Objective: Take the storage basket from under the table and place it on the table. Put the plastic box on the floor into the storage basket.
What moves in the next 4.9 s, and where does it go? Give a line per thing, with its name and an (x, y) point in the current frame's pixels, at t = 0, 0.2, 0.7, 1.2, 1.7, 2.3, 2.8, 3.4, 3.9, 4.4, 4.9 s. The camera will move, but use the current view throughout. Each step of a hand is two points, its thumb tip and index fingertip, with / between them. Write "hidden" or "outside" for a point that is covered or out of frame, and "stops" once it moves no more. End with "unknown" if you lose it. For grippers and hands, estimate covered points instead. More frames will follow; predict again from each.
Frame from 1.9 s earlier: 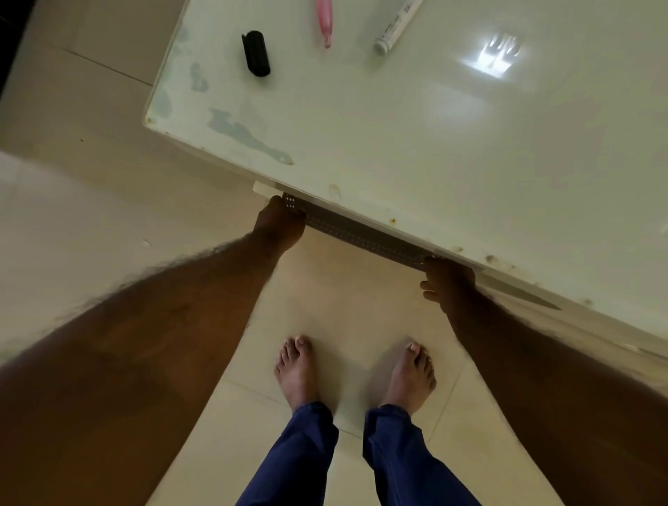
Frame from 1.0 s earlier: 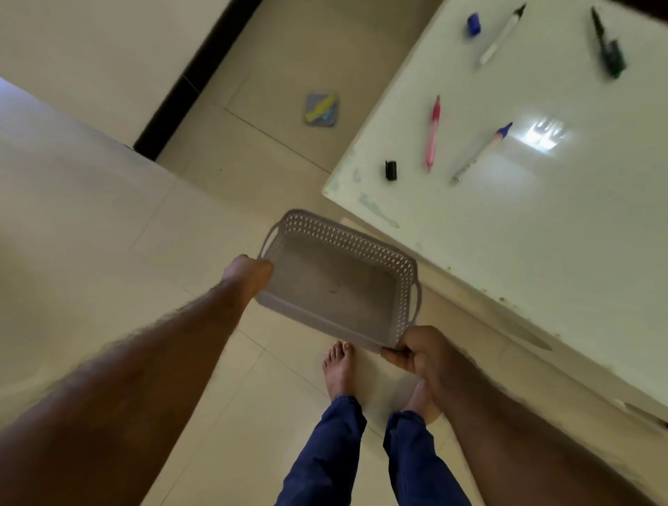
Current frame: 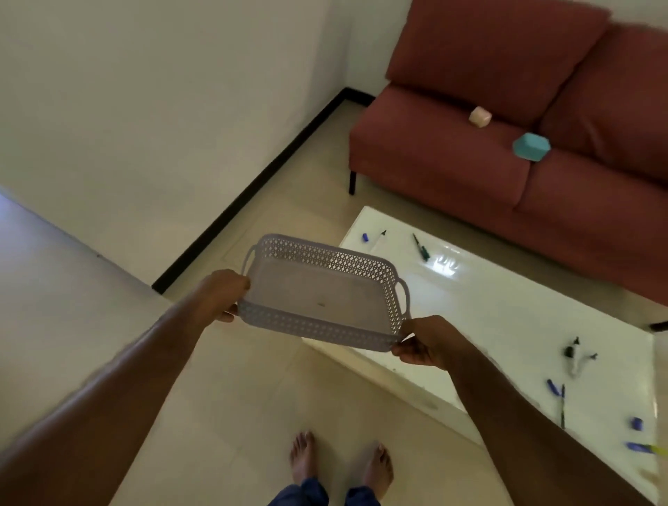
gray perforated storage basket: (324, 293) (369, 264) (494, 265) (499, 300) (487, 306) (488, 303) (488, 297) stops
left hand: (247, 264)/(250, 267) (292, 255)/(293, 258) (414, 268)/(419, 261) (436, 302)/(435, 300) (435, 304)/(430, 298) (440, 304)/(431, 296) (451, 303)/(435, 295) (462, 265)/(440, 248) (327, 244)/(297, 220) (211, 232)/(187, 211) (191, 190)/(172, 174)
right hand: (404, 336)/(398, 341) (455, 315)/(450, 319) (575, 337)/(565, 335) (556, 366)/(551, 356) (533, 359)/(527, 353) (532, 351)/(529, 346) (535, 346)/(533, 350) (520, 293)/(519, 293) (412, 238)/(423, 216) (290, 228)/(312, 207) (262, 197)/(280, 187)

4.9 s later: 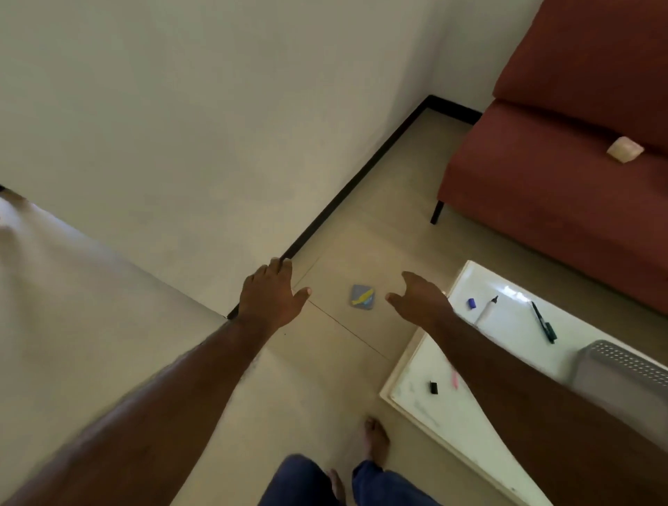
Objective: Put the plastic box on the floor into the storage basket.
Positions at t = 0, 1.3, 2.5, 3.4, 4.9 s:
square blue-gray plastic box: (362, 297) (362, 297) (364, 286) (416, 156) outside
left hand: (310, 286)/(285, 259) (349, 278)/(343, 267) (360, 278)/(355, 279) (398, 143)/(400, 145) outside
right hand: (389, 293)/(405, 273) (362, 285)/(371, 286) (368, 289)/(373, 296) (428, 154)/(427, 162) outside

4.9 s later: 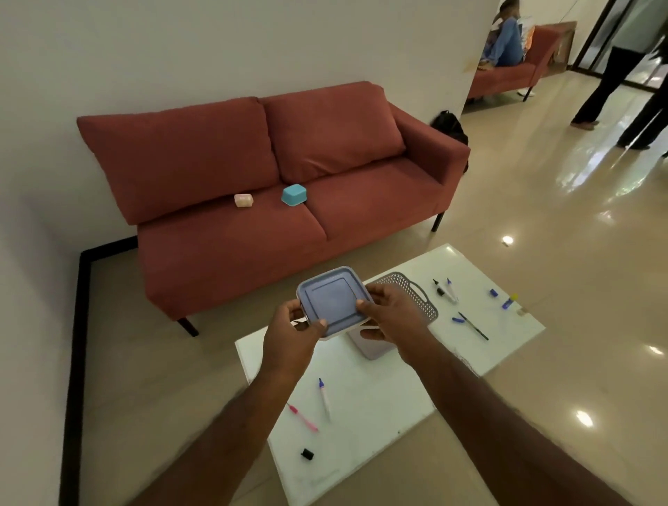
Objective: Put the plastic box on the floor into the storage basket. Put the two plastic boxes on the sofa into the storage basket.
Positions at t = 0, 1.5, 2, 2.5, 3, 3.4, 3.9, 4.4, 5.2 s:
square blue-gray plastic box: (334, 302) (356, 311) stops
left hand: (324, 319)/(305, 303) (333, 309)/(313, 297) (340, 306)/(316, 297) (320, 304)/(293, 291) (178, 406)/(126, 397) outside outside outside (74, 179)/(71, 159)
right hand: (357, 302)/(360, 292) (372, 309)/(366, 308) (369, 308)/(374, 312) (345, 302)/(346, 295) (225, 348)/(227, 316) (40, 502)/(59, 442) (21, 435)/(47, 389) (42, 283)/(65, 262) (113, 186)/(142, 175)

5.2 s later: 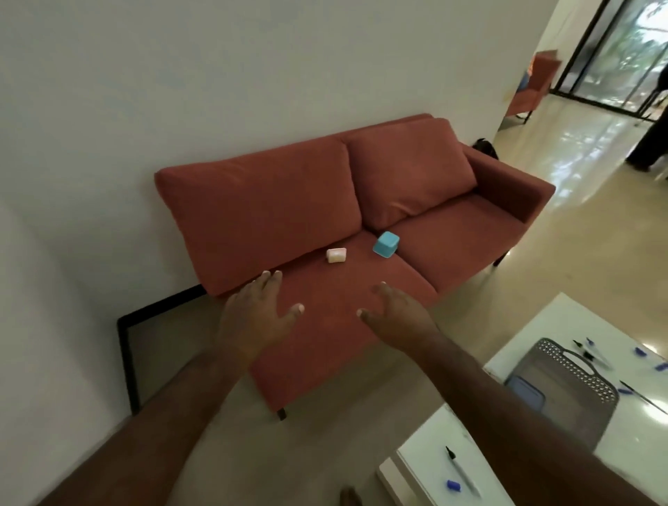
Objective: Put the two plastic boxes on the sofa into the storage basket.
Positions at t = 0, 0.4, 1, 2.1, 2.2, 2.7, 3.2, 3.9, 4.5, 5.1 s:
small pink plastic box: (336, 255) (336, 255) (336, 255) (336, 255) (333, 255) (355, 242) (381, 239) (508, 323) (567, 348) (561, 357)
left hand: (300, 302)/(276, 267) (300, 255)/(281, 231) (307, 231)/(293, 213) (340, 252)/(331, 243) (341, 252)/(332, 243) (350, 237)/(341, 221) (372, 239)/(377, 226) (492, 320)/(502, 311) (557, 343)/(571, 331) (562, 354)/(554, 351)
right hand: (359, 310)/(375, 283) (346, 259)/(358, 247) (353, 228)/(364, 221) (342, 256)/(337, 246) (342, 253)/(338, 249) (361, 245)/(360, 236) (382, 242)/(387, 232) (511, 325)/(532, 323) (581, 353)/(580, 358) (568, 371)/(570, 366)

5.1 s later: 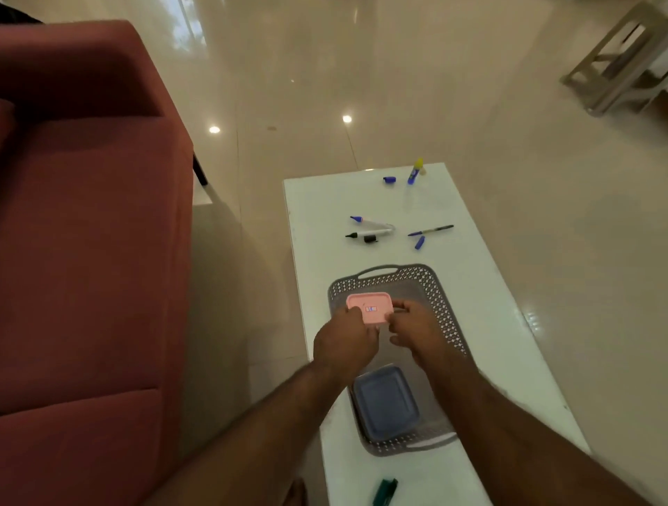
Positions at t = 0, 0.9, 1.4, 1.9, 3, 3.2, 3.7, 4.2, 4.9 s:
small pink plastic box: (369, 308) (356, 296) stops
turquoise plastic box with white lid: outside outside outside outside (182, 345) (292, 317) (385, 334) (371, 335) (375, 339)
left hand: (375, 324)/(360, 317) (362, 313)/(343, 296) (151, 384)/(130, 380) outside (98, 330)/(172, 342) (232, 305)/(248, 321) (359, 345)/(352, 327) (354, 349)/(347, 337) (363, 357)/(349, 346)
right hand: (391, 319)/(385, 306) (366, 301)/(367, 303) (239, 339)/(244, 331) outside/(22, 424) (189, 334)/(189, 304) (304, 311)/(307, 296) (406, 321)/(406, 318) (393, 331)/(390, 335) (390, 372)/(402, 376)

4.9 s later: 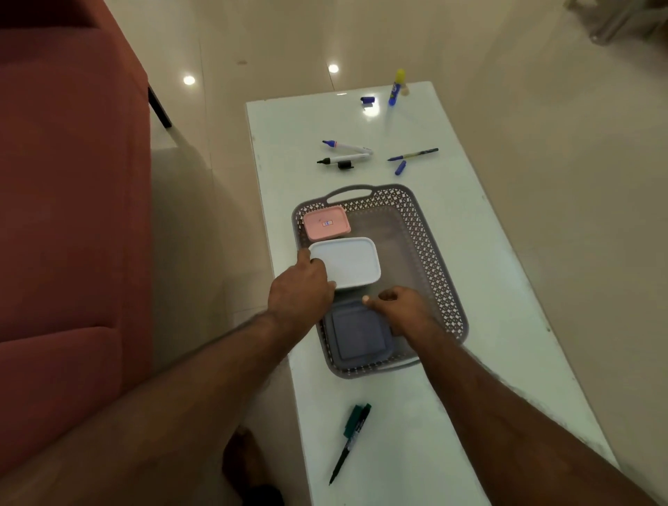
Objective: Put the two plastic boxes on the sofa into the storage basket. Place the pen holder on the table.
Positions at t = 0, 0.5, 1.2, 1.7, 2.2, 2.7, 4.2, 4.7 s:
left hand: (331, 279)/(317, 270) (347, 304)/(328, 281) outside unknown
right hand: (363, 296)/(377, 302) (386, 310)/(398, 307) outside unknown

